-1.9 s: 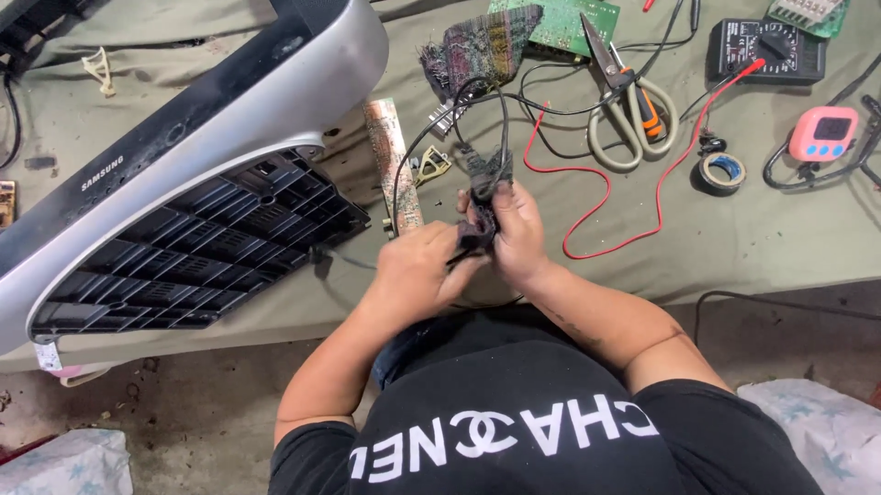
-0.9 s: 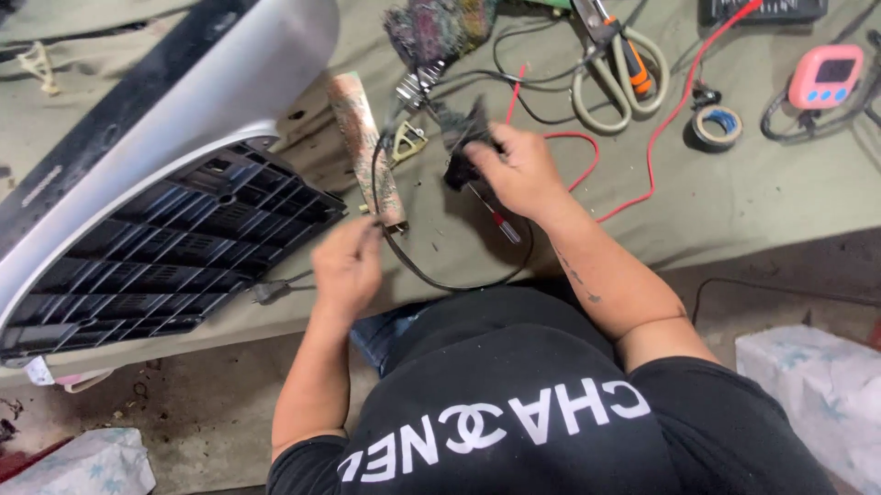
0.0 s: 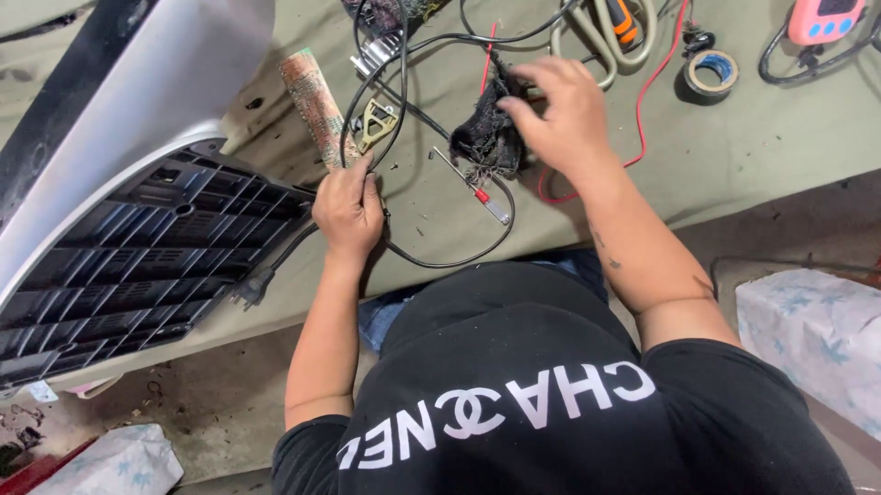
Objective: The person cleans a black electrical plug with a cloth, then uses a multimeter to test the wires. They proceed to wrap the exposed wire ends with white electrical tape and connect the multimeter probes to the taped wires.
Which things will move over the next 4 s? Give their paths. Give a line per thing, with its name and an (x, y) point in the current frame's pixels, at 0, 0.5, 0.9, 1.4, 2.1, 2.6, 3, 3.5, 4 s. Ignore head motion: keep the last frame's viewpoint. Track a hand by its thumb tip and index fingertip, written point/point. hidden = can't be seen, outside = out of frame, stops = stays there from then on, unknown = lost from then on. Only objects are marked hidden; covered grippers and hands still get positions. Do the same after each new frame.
black power cord with plug: (361, 165) (358, 162) (361, 165) (370, 169) (364, 146) stops
dark frayed cloth: (489, 133) (496, 144) (500, 158) (552, 78) (552, 68) stops
red multimeter lead wire: (553, 199) (551, 194) (555, 193) (554, 169) (538, 139) (567, 127) (561, 131) stops
left hand: (368, 174)/(371, 156) (367, 174)/(370, 157) (366, 175)/(369, 158) (404, 202)/(361, 173) outside unknown
right hand: (502, 99)/(512, 71) (470, 84)/(510, 79) (497, 96)/(500, 99) outside outside outside outside outside outside

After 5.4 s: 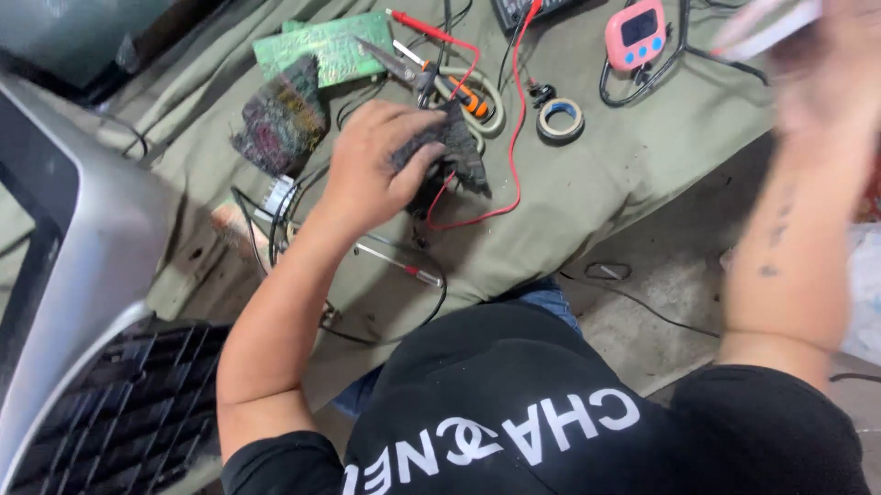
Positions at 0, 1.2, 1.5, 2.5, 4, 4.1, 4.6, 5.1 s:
dark frayed cloth: (443, 154) (404, 157) stops
white tape roll: (765, 28) (289, 294) (313, 292) (308, 316) (357, 284) (362, 279) (352, 296) (357, 275)
strip of white tape: hidden hidden hidden (369, 235) (313, 271) (313, 259) (315, 279) (281, 262)
left hand: (441, 148)/(445, 122) (341, 291)/(332, 294) (352, 281)/(336, 252) (350, 321)/(325, 267) (319, 289)/(316, 271) (316, 294)/(304, 279) (333, 288)/(337, 280) (333, 286)/(335, 292)
right hand: (818, 4)/(801, 9) (352, 251)/(361, 250) (356, 255)/(364, 254) (386, 198)/(389, 194) (361, 246)/(362, 237) (364, 240)/(366, 233) (358, 258)/(359, 255) (355, 266)/(354, 265)

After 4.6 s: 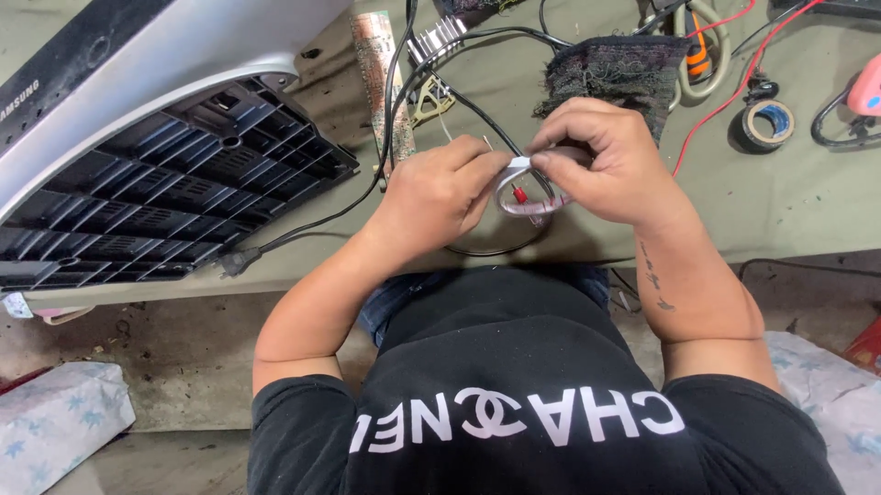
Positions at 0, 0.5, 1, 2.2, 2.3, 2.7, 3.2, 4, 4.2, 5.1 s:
red multimeter lead wire: (684, 148) (684, 148) (684, 148) (684, 148) (684, 148) (684, 148) (684, 148) hidden hidden (612, 117)
white tape roll: (534, 188) (544, 168) (538, 195) (594, 160) (594, 163) (578, 154) (583, 146) (599, 121) stops
strip of white tape: (475, 151) (454, 111) (463, 114) (461, 136) (461, 136) (473, 128) (476, 137) (504, 121) (514, 84) (549, 105)
left hand: (497, 170)/(503, 164) (501, 168)/(494, 175) (509, 174)/(516, 177) (462, 138)/(472, 109) (462, 136)/(472, 109) (488, 132)/(492, 118) (505, 145)/(489, 94) (503, 124)/(508, 128) (517, 88)/(526, 82) (551, 111)/(540, 108)
right hand: (532, 153)/(532, 151) (522, 160)/(524, 159) (521, 173)/(523, 181) (603, 103)/(589, 96) (605, 101)/(589, 96) (551, 127)/(569, 113) (504, 152)/(513, 138) unknown

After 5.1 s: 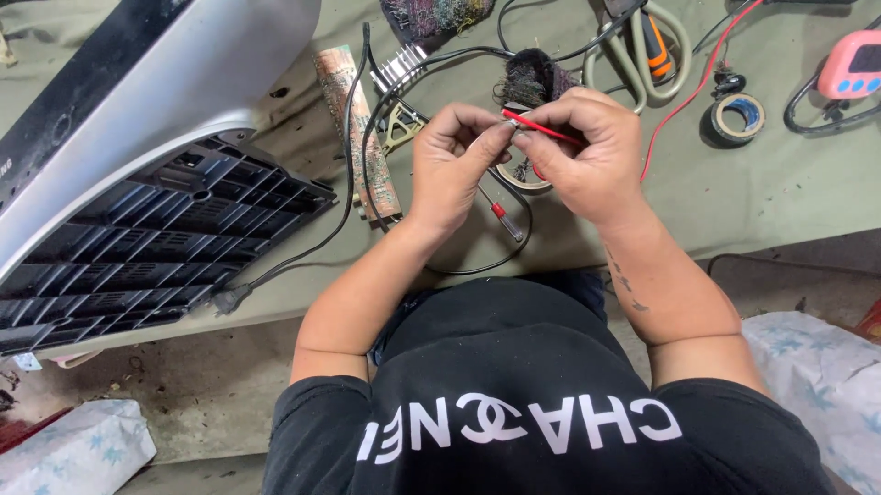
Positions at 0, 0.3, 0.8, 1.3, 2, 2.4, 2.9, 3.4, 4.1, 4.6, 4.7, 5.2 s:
red multimeter lead wire: (564, 138) (562, 142) (569, 154) (558, 169) (550, 176) (519, 178) stops
strip of white tape: (507, 127) (483, 158) (512, 185) (508, 175) (490, 152) (503, 159) (506, 167) (502, 187) (506, 174) (497, 183) (499, 179) (506, 171)
left hand: (509, 132)/(499, 130) (517, 150)/(511, 144) (499, 191)/(516, 169) (492, 183)/(499, 159) (484, 156)/(489, 143) (497, 161)/(501, 147) (502, 172)/(512, 157) (495, 186)/(514, 160) (498, 171)/(508, 159) (488, 189)/(510, 164) (497, 188)/(509, 160) (503, 175)/(508, 160)
right hand: (516, 131)/(525, 123) (526, 137)/(528, 142) (535, 150)/(536, 161) (524, 155)/(534, 161) (571, 152)/(518, 127) (522, 171)/(530, 147) (515, 169)/(527, 150) (514, 166)/(518, 161) (523, 168)/(514, 168) (519, 168)/(519, 172) stops

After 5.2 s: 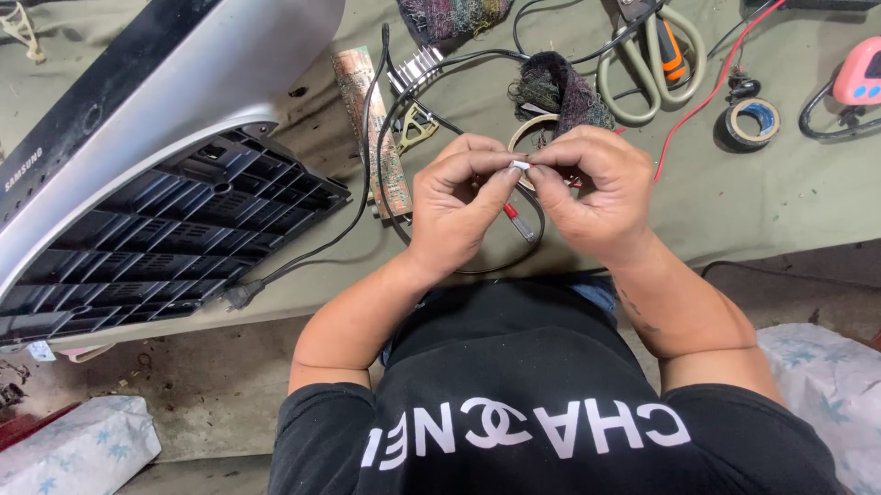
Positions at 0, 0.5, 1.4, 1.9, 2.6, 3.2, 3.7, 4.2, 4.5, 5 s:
strip of white tape: (519, 166) (518, 169) (513, 171) (519, 172) (525, 179) (525, 179) (527, 178) (515, 189) (504, 170) (508, 173)
left hand: (517, 170)/(522, 155) (517, 172)/(523, 159) (515, 172)/(521, 159) (520, 173)/(521, 161) (519, 185)/(526, 173) (523, 192)/(529, 176) (520, 187)/(533, 178) (515, 199)/(525, 177) (494, 168)/(504, 170) (502, 173)/(509, 172)
right hand: (528, 162)/(529, 163) (532, 164)/(531, 167) (523, 168)/(526, 167) (528, 172)/(528, 174) (528, 175)/(536, 170) (528, 176)/(538, 174) (530, 173)/(536, 163) (526, 172)/(527, 168) (517, 175)/(510, 163) (515, 174)/(513, 181)

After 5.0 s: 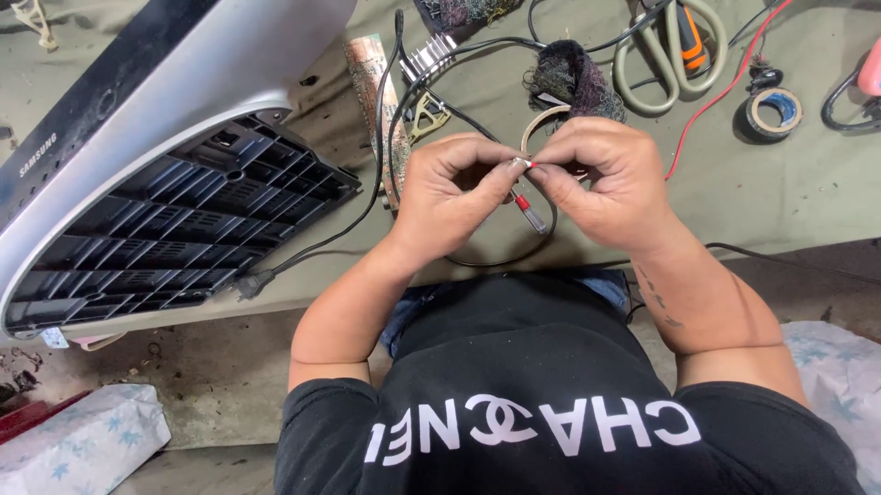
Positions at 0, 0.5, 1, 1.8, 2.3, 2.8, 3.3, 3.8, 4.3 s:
red multimeter lead wire: (534, 165) (538, 170) (527, 182) (524, 179) (534, 176) (563, 147) (526, 170) (518, 192) (514, 177)
strip of white tape: (522, 162) (524, 172) (515, 185) (507, 181) (504, 191) (519, 187) (502, 219) (530, 151) (508, 173)
left hand: (516, 162)/(523, 162) (522, 177)/(527, 164) (510, 186)/(522, 173) (508, 190)/(514, 159) (509, 201)/(517, 194) (473, 209)/(500, 201) (504, 179)/(513, 145) (475, 163)/(483, 155) (504, 179)/(508, 167)
right hand: (529, 164)/(526, 171) (527, 172)/(531, 172) (524, 176)/(519, 183) (516, 176)/(519, 178) (525, 175)/(532, 172) (562, 148)/(567, 148) (531, 173)/(525, 173) (564, 166)/(565, 128) (516, 163)/(512, 158)

